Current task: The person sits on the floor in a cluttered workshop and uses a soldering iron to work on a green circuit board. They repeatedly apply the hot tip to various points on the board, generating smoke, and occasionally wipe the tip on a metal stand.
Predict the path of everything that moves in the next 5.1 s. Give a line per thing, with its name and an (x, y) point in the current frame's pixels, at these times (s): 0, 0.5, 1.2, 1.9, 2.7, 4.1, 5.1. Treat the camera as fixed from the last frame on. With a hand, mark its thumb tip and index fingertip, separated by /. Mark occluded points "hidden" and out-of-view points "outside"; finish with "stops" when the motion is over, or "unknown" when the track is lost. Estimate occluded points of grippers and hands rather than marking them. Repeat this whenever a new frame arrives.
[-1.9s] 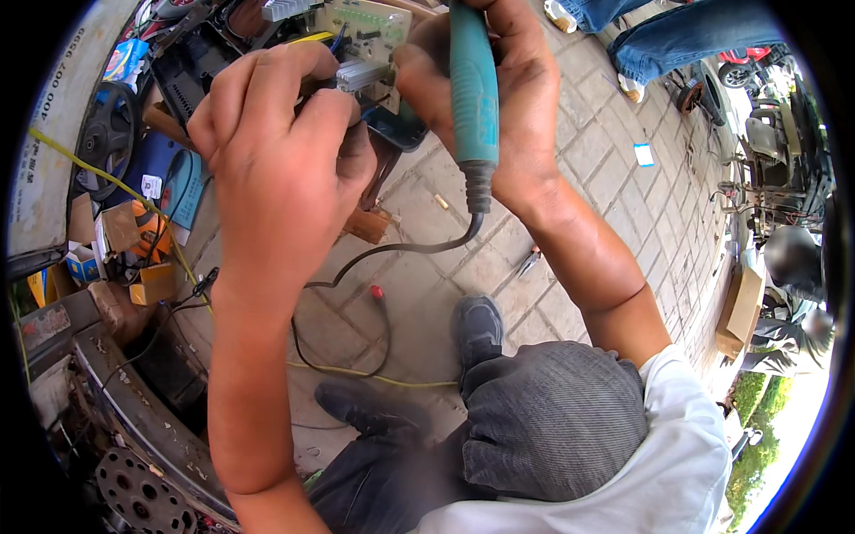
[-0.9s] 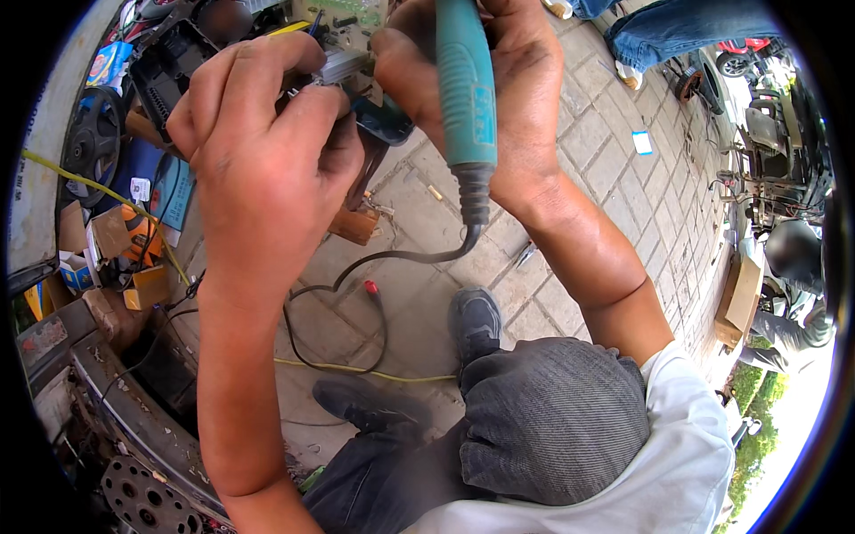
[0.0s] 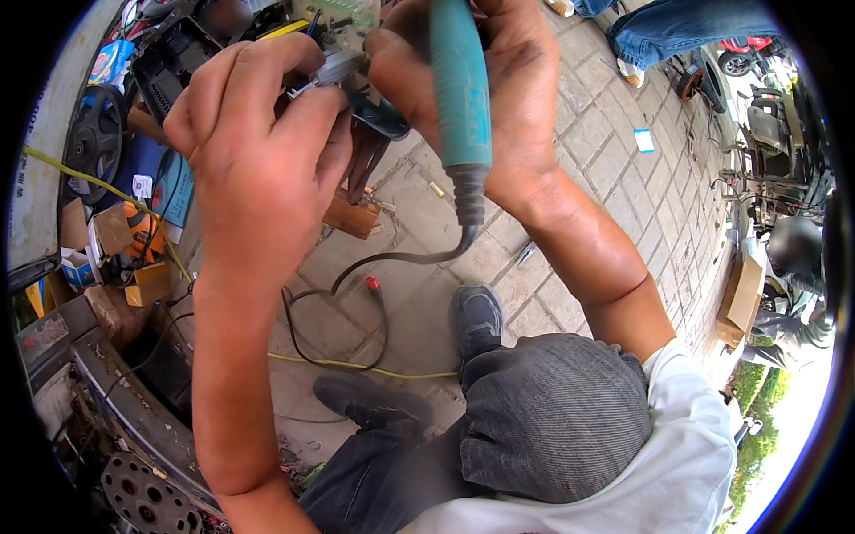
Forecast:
teal soldering iron: (460, 69) (443, 105) (479, 78) (439, 78) (421, 47) (544, 124) (512, 167)
green circuit board: (331, 29) (321, 44) (356, 39) (321, 38) (310, 35) (269, 28) (266, 24)
left hand: (321, 124)/(330, 98) (337, 137)/(336, 136) (324, 133)/(330, 126) (315, 129)/(305, 144) (297, 131)/(300, 130) (261, 105)/(272, 95) (255, 101)/(268, 82)
right hand: (373, 55)/outside (393, 88)/(407, 28) (439, 49)/outside (395, 61)/outside (379, 46)/outside (579, 129)/(527, 77) (555, 191)/(486, 118)

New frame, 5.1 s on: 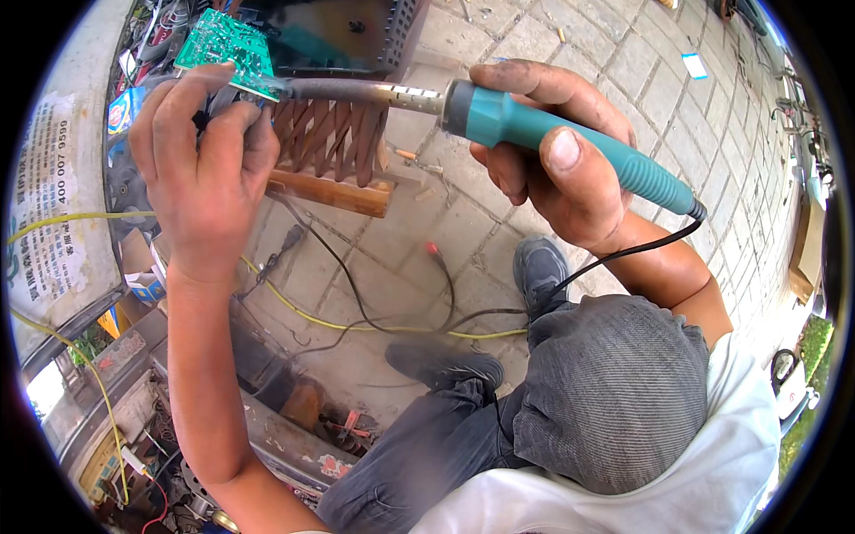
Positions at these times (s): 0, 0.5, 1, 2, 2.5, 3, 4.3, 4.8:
teal soldering iron: (505, 120) (510, 121) (504, 119) (503, 113) (505, 111) (513, 99) (539, 142) (523, 136)
green circuit board: (227, 53) (231, 51) (228, 54) (230, 54) (229, 56) (231, 55) (256, 64) (256, 64)
thin blue wire: hidden hidden hidden hidden hidden hidden (302, 152) (283, 144)
left hand: (248, 118)/(247, 102) (250, 118)/(249, 109) (252, 120)/(251, 111) (254, 123)/(252, 108) (248, 126)/(248, 110) (243, 128)/(244, 114) (283, 168)/(286, 151) (278, 160)/(273, 144)
right hand: (551, 143)/(473, 70) (560, 143)/(477, 71) (557, 139)/(473, 70) (556, 135)/(473, 64) (566, 126)/(474, 61) (578, 115)/(483, 49) (597, 136)/(515, 112) (584, 136)/(497, 98)

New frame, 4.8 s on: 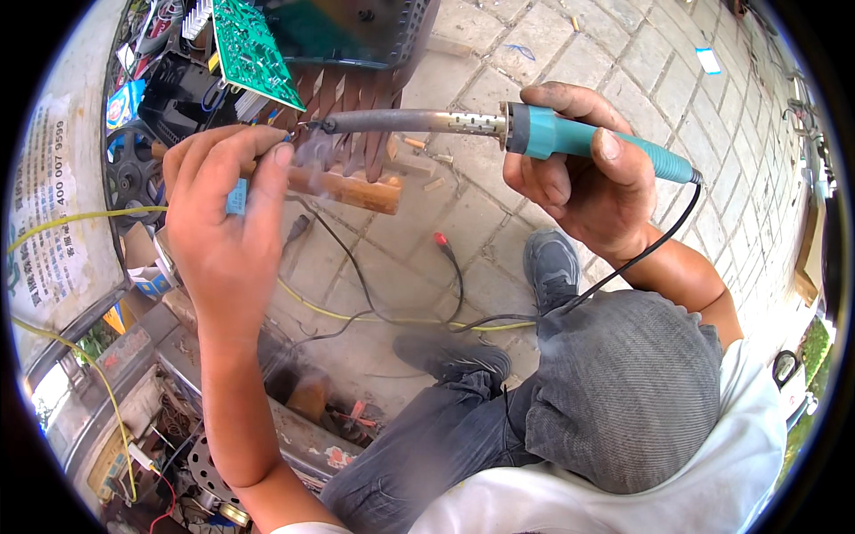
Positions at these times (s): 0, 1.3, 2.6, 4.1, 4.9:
teal soldering iron: (545, 132) (542, 140) (555, 129) (565, 163) (567, 151)
left hand: (279, 155)/(273, 139) (288, 146)/(282, 136) (281, 147)/(271, 135) (278, 145)/(263, 132) (281, 133)/(259, 138)
right hand: (610, 135)/(516, 90) (613, 149)/(513, 96) (635, 143)/(530, 87) (606, 223)/(562, 134) (618, 222)/(578, 103)

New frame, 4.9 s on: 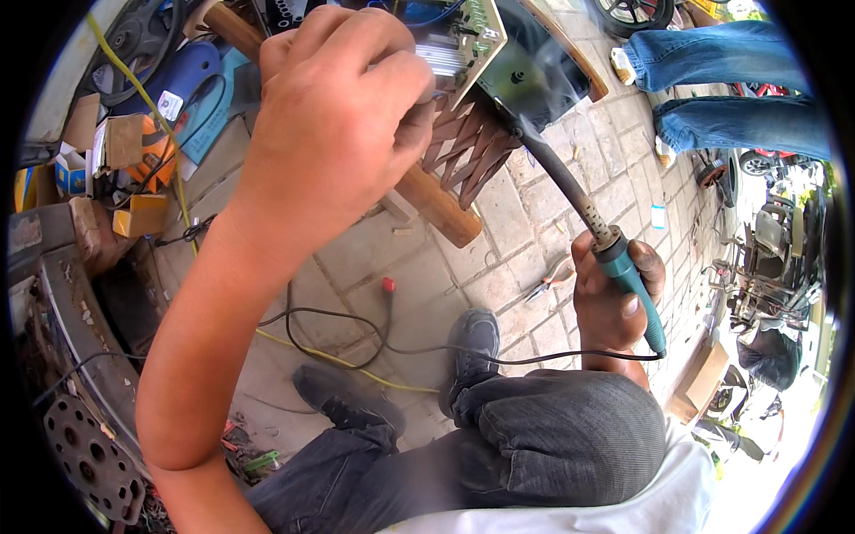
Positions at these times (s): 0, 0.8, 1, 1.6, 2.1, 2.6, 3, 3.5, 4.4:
teal soldering iron: (615, 258) (618, 92) (604, 101) (596, 101) (594, 107) (598, 108) (597, 109) (603, 111) (594, 117)
green circuit board: (470, 40) (485, 49) (486, 49) (482, 54) (482, 58) (482, 60) (483, 63) (493, 63) (497, 74)
left hand: (413, 105)/(423, 94) (430, 108)/(446, 89) (434, 110)/(450, 91) (435, 98)/(465, 77) (422, 90)/(456, 75) (419, 89)/(450, 74) (417, 90)/(453, 75) (425, 90)/(453, 79) (432, 86)/(464, 82)
right hand: (633, 311)/(636, 232) (611, 102)/(620, 28) (521, 57)/outside (518, 48)/outside (519, 43)/outside (519, 42)/outside (520, 41)/outside (525, 36)/outside (553, 34)/outside

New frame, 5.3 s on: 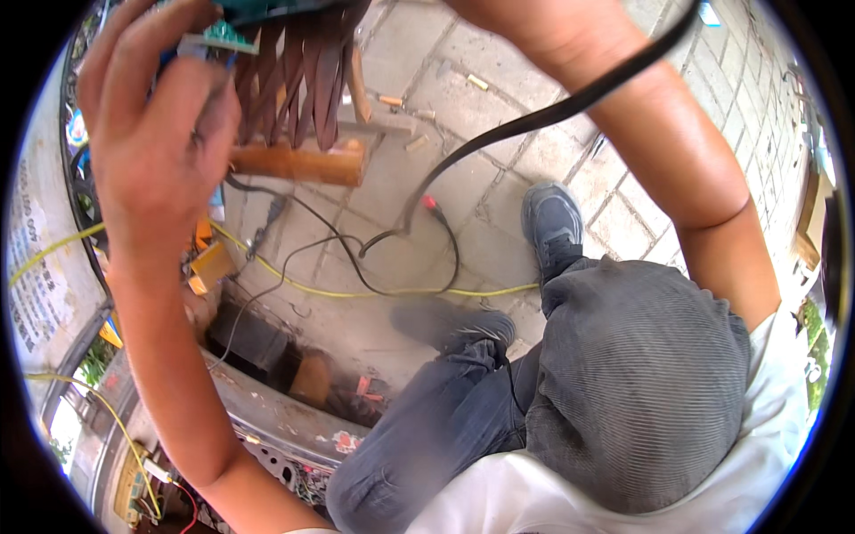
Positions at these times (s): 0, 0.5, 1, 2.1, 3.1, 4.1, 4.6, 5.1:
teal soldering iron: (274, 7) hidden hidden outside (546, 5) outside outside outside
green circuit board: (222, 35) hidden hidden (173, 15) (176, 8) (183, 5) (193, 10) (213, 24)
left hand: (203, 81)/(204, 74) (273, 27)/(269, 23) (220, 32)/(206, 56) (199, 77)/(193, 76) (197, 86)/(194, 77) (203, 76)/(200, 73) (197, 70)/(195, 70) (208, 70)/(207, 62)

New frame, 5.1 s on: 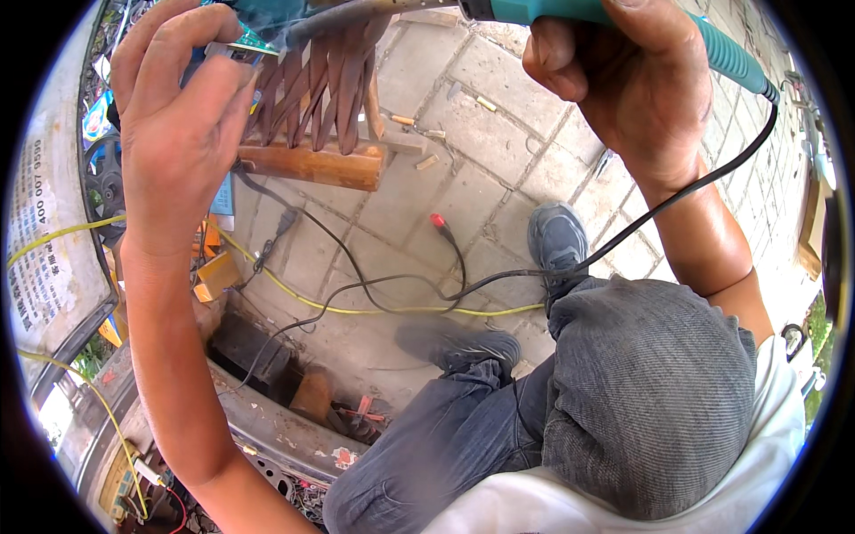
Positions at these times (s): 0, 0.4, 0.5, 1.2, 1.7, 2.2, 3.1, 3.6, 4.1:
teal soldering iron: (524, 8) (525, 10) (525, 10) (517, 6) (516, 9) (514, 12) outside outside outside
green circuit board: (240, 36) (243, 35) (244, 35) (224, 25) (231, 26) (232, 28) (232, 33) (208, 20) (211, 4)

